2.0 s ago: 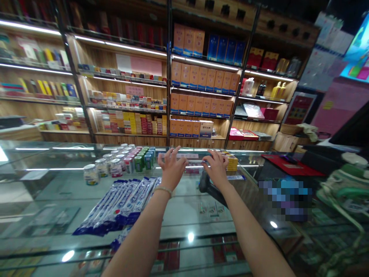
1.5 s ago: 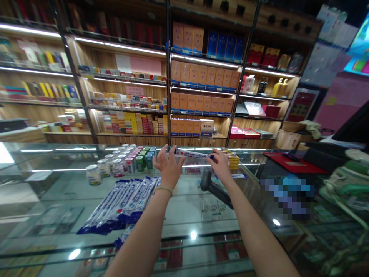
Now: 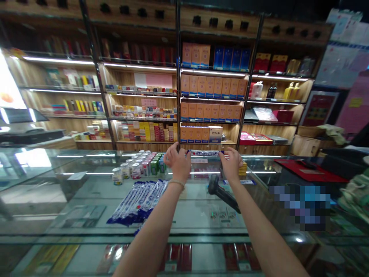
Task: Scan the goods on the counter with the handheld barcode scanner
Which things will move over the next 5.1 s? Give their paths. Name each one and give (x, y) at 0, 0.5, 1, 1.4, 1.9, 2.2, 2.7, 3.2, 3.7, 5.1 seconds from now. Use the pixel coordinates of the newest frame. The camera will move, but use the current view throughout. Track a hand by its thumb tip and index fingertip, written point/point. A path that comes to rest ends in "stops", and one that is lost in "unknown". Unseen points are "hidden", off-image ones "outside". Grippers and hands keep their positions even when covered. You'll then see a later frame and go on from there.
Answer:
long blue and white snack packet: (205, 153) (174, 160) (143, 192) (141, 200) (146, 203) (146, 203) hidden hidden hidden hidden
left hand: (189, 153)/(187, 154) (156, 170)/(153, 174) (129, 209)/(128, 217) (127, 217)/(125, 226) (126, 211)/(124, 201) (134, 198)/(128, 186) (160, 181)/(154, 170) (201, 171)/(195, 159) (225, 170)/(222, 159) (229, 180)/(228, 175)
right hand: (221, 152)/(222, 155) (189, 150)/(188, 151) (157, 169)/(157, 171) (153, 180)/(153, 181) (152, 181)/(153, 175) (155, 180)/(155, 166) (180, 172)/(179, 160) (214, 166)/(213, 156) (238, 164)/(237, 155) (249, 180)/(248, 177)

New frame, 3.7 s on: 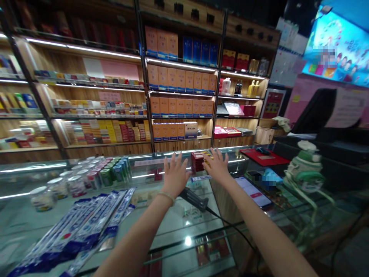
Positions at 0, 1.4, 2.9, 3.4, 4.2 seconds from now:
long blue and white snack packet: (201, 178) (207, 177) (170, 162) (167, 168) (166, 168)
left hand: (189, 172)/(188, 161) (197, 181)/(196, 175) (157, 165)/(155, 164) (153, 169)/(152, 170) (155, 168)/(155, 168)
right hand: (204, 163)/(203, 154) (216, 177)/(216, 174) (187, 160)/(185, 160) (182, 165)/(181, 164) (175, 169)/(175, 166)

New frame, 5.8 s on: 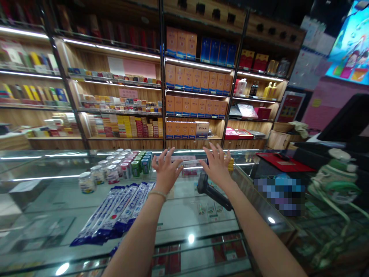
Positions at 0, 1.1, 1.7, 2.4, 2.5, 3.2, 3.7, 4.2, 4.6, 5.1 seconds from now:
dark gray handheld barcode scanner: (212, 192) (206, 179) (204, 182) (204, 182) (203, 183) (209, 192) stops
right hand: (201, 161)/(203, 150) (205, 186)/(206, 177) (205, 190)/(205, 183) (206, 188)/(207, 178) (205, 190)/(206, 180) (205, 166)/(205, 157) (201, 164)/(198, 159) (203, 163)/(200, 161) (201, 161)/(202, 162) (203, 157)/(203, 161)

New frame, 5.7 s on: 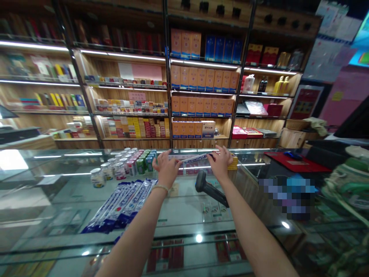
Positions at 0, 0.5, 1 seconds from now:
long blue and white snack packet: (194, 159) (171, 161) (139, 190)
left hand: (181, 162)/(180, 163) (154, 171)/(151, 176) (120, 207)/(119, 214)
right hand: (209, 154)/(209, 156) (189, 147)/(188, 149) (153, 168)/(154, 170)

